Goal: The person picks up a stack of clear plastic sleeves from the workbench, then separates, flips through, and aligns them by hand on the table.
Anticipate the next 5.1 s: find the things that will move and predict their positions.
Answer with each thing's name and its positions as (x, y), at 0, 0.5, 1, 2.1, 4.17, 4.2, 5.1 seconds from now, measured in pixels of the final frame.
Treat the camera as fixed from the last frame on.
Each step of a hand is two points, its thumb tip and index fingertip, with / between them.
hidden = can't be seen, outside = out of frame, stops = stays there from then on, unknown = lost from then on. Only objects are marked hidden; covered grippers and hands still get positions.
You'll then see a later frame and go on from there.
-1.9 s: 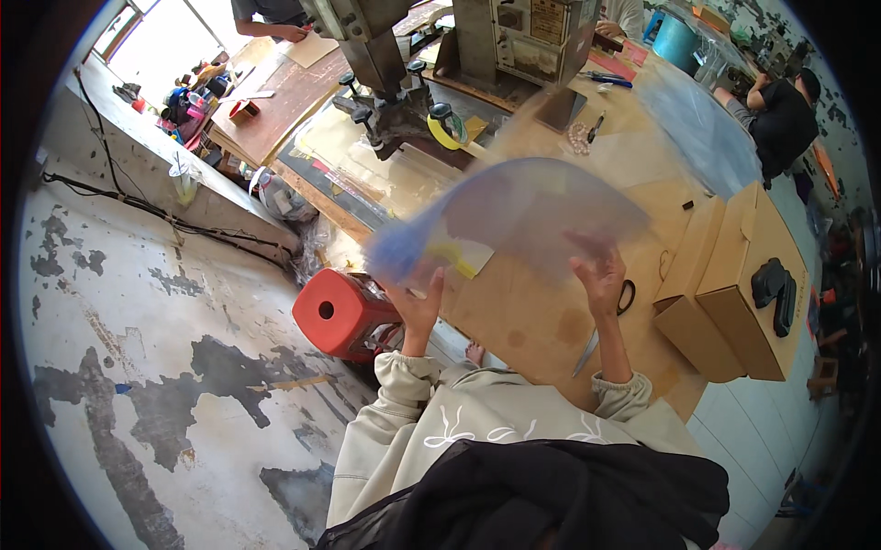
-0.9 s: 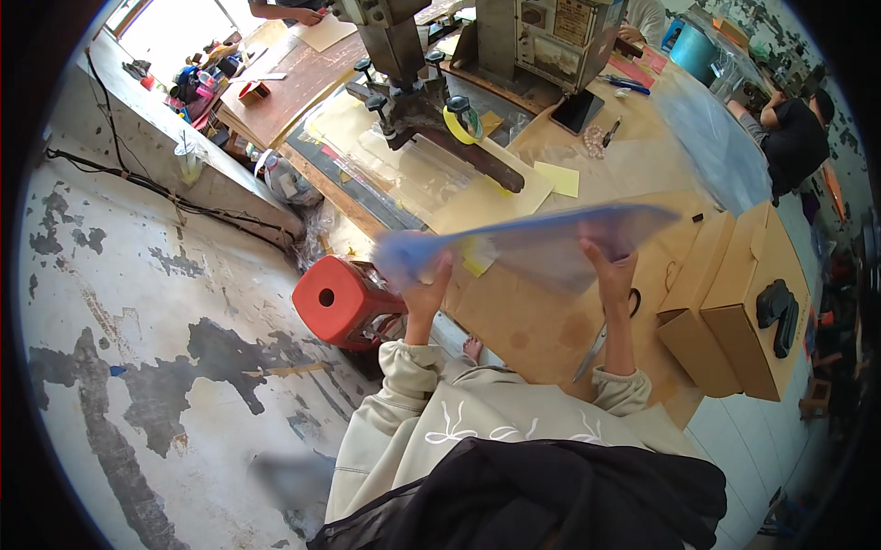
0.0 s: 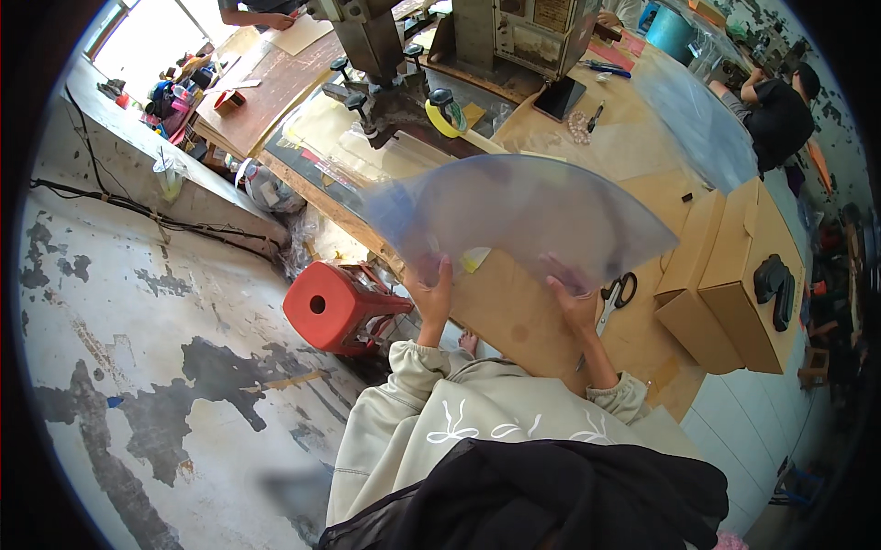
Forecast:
stack of clear plastic sleeves: (516, 217) (539, 264) (600, 199) (635, 163) stops
brown cardboard box: (738, 278) (738, 278) (738, 278) (738, 278) (716, 269) (715, 273) (712, 331)
left hand: (442, 256)/(436, 255) (475, 266)/(460, 255) (547, 167)/(536, 156) (580, 374)/(593, 345) (709, 340)/(706, 327) (717, 331)/(714, 316) (702, 343)/(699, 337)
right hand: (555, 275)/(556, 259) (583, 320)/(587, 305) (618, 266)/(625, 257) (608, 319)/(611, 297) (744, 243)/(731, 236) (738, 245)/(724, 238) (713, 259)/(704, 238)

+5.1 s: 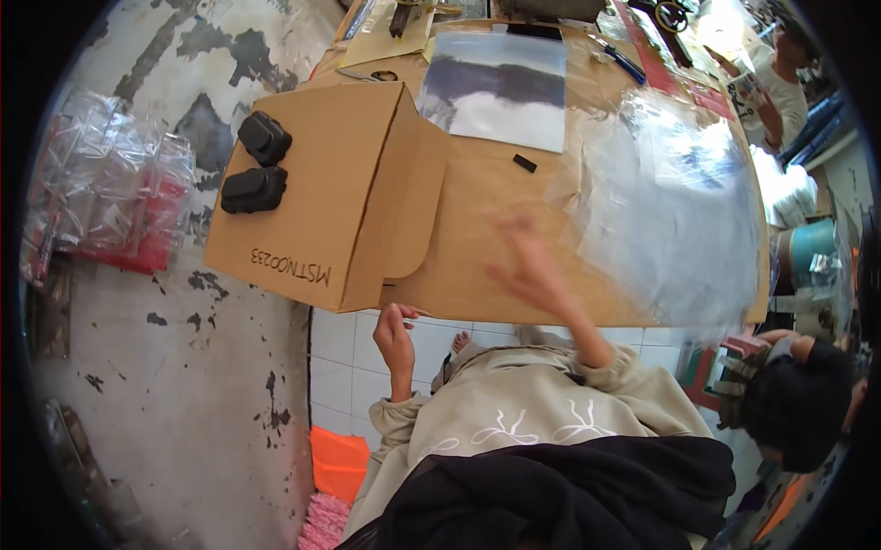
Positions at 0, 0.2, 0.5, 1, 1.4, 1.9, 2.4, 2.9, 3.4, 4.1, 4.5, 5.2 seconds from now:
stack of clear plastic sleeves: hidden hidden hidden (664, 201) (659, 208) (565, 256) (580, 251) (578, 241) (554, 231) (553, 226) (565, 230) (573, 233)
left hand: (392, 305)/(409, 311) (448, 299)/(452, 306) (531, 230)/(527, 227) (439, 274)/(436, 260) (420, 267)/(418, 255) (473, 280)/(469, 265) (543, 296)/(502, 260) (525, 293)/(501, 264) (493, 268)/(460, 229) (465, 240)/(464, 232) (507, 257)/(484, 239) (527, 266)/(509, 248)
right hand: (498, 260)/(498, 210) (632, 207)/(663, 157) (636, 190)/(659, 150) (657, 183)/(656, 152) (674, 205)/(667, 182) (592, 296)/(579, 252) (655, 210)/(647, 193) (661, 209)/(652, 192) (767, 171)/(760, 153) (640, 164)/(642, 147) (629, 206)/(629, 190) (636, 214)/(629, 194)

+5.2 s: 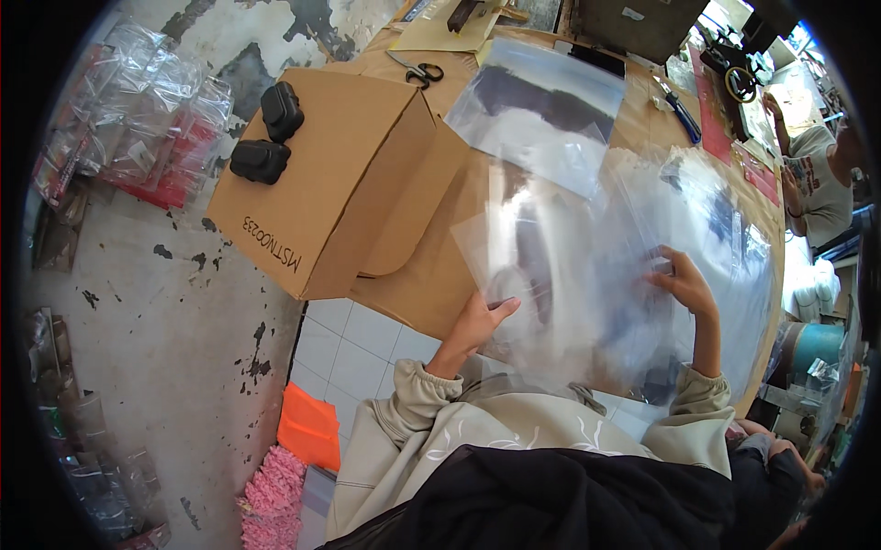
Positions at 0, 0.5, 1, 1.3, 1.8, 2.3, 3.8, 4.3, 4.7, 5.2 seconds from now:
stack of clear plastic sleeves: (578, 275) (591, 198) (548, 210) (559, 189) (575, 178) (548, 261) (542, 261) (544, 258) (546, 260) (542, 266)
left hand: (518, 298)/(508, 272) (508, 211)/(505, 172) (459, 224)/(444, 174) (460, 202)/(453, 157) (458, 206)/(457, 169) (465, 259)/(453, 235) (462, 260)/(456, 242) (458, 251)/(457, 238) (443, 244)/(450, 248) (478, 261)/(457, 231)
right hand: (647, 275)/(647, 251) (677, 238)/(685, 200) (620, 255)/(649, 201) (657, 211)/(684, 184) (644, 231)/(660, 202) (650, 262)/(640, 254) (804, 218)/(812, 201) (710, 157)/(698, 130) (592, 160)/(577, 156) (612, 238)/(623, 231)

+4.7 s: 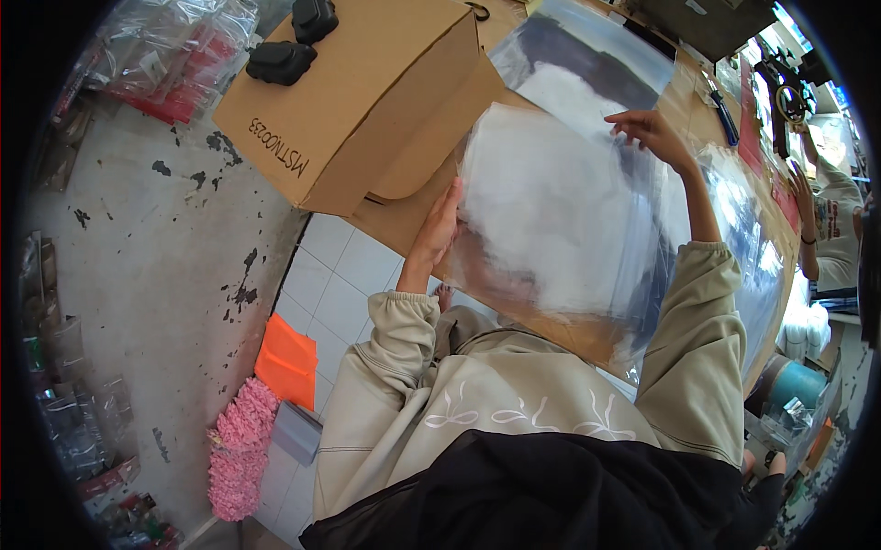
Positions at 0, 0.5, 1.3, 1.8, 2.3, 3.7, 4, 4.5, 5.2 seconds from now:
stack of clear plastic sleeves: (562, 220) (559, 222) (591, 205) (585, 193) (595, 192) (594, 68) (578, 74) stops
left hand: (457, 183)/(463, 190) (492, 206)/(474, 173) (504, 195)/(483, 154) (462, 216)/(407, 161) (458, 206)/(414, 167) (573, 116)/(569, 119) (556, 111)/(549, 118) (564, 126)/(522, 119) (595, 250)/(602, 219)
right hand: (625, 131)/(611, 124) (634, 212)/(644, 209) (666, 233)/(682, 207) (645, 241)/(711, 234) (638, 225)/(650, 217) (646, 47)/(646, 34) (624, 57)/(628, 40) (643, 80)/(655, 88) (738, 341)/(749, 351)

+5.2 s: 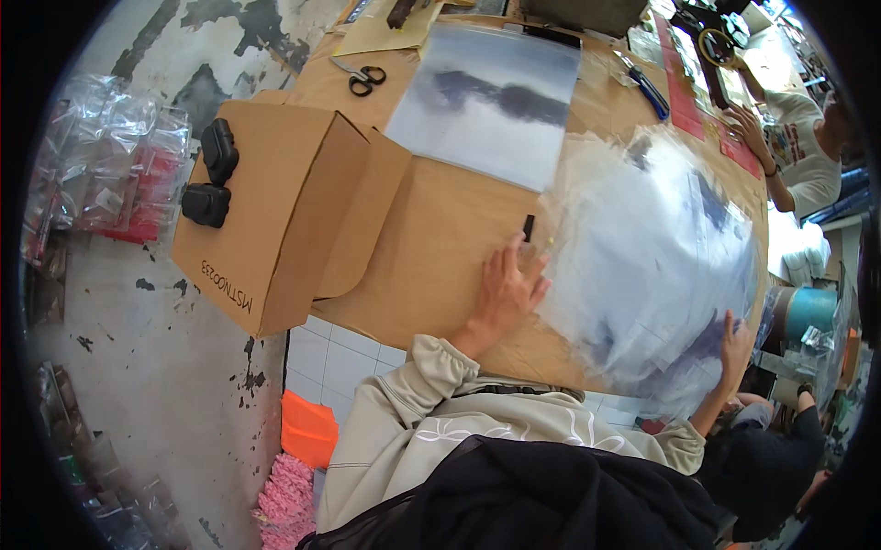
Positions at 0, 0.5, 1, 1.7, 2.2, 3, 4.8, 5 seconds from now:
small black block: (529, 228) (511, 225) (484, 140) stops
left hand: (545, 279)/(544, 248) (520, 241)/(532, 219) (538, 228)/(530, 200) (563, 273)/(552, 229) (561, 276)/(559, 226) (566, 284)/(562, 245) (545, 192)/(550, 174) (496, 133)/(496, 113)
right hand: (726, 310)/(742, 313) (714, 310)/(743, 303) (722, 299)/(745, 305) (659, 295)/(681, 284) (724, 259)/(733, 268) (717, 309)/(744, 313) (725, 328)/(755, 326) (715, 317)/(741, 318)

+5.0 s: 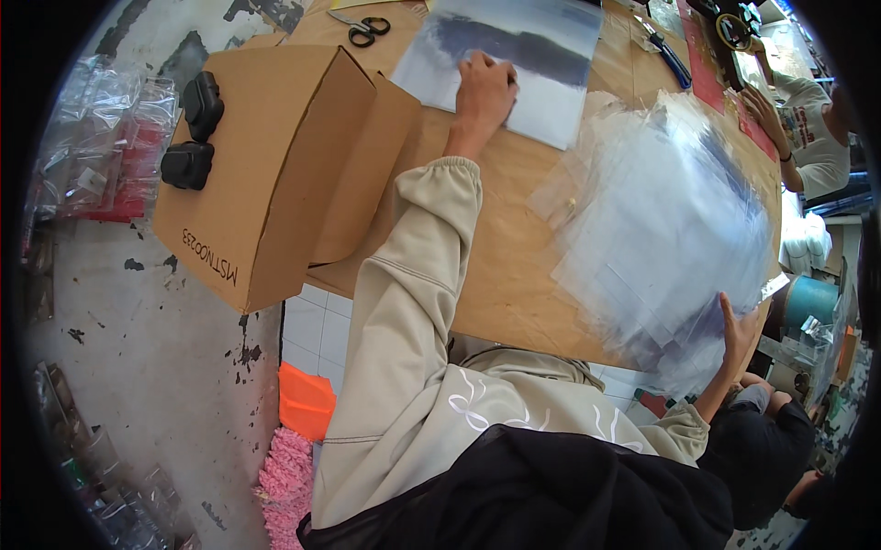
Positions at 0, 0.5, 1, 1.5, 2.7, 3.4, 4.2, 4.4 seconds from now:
stack of clear plastic sleeves: (663, 234) (660, 230) (660, 243) (613, 291) (530, 241) (570, 215) (529, 216) (518, 176)
left hand: (506, 88)/(506, 67) (581, 213)/(576, 188) (598, 205)/(587, 173) (539, 210)/(571, 225) (454, 238)/(443, 216) (412, 280)/(372, 212) (372, 268)/(323, 221) (385, 244)/(354, 203)
right hand: (725, 292)/(748, 296) (722, 312)/(723, 311) (711, 304)/(708, 299) (660, 372)/(662, 363) (596, 273)/(608, 240) (607, 269)/(652, 240) (636, 237)/(723, 204) (634, 213)/(705, 185)

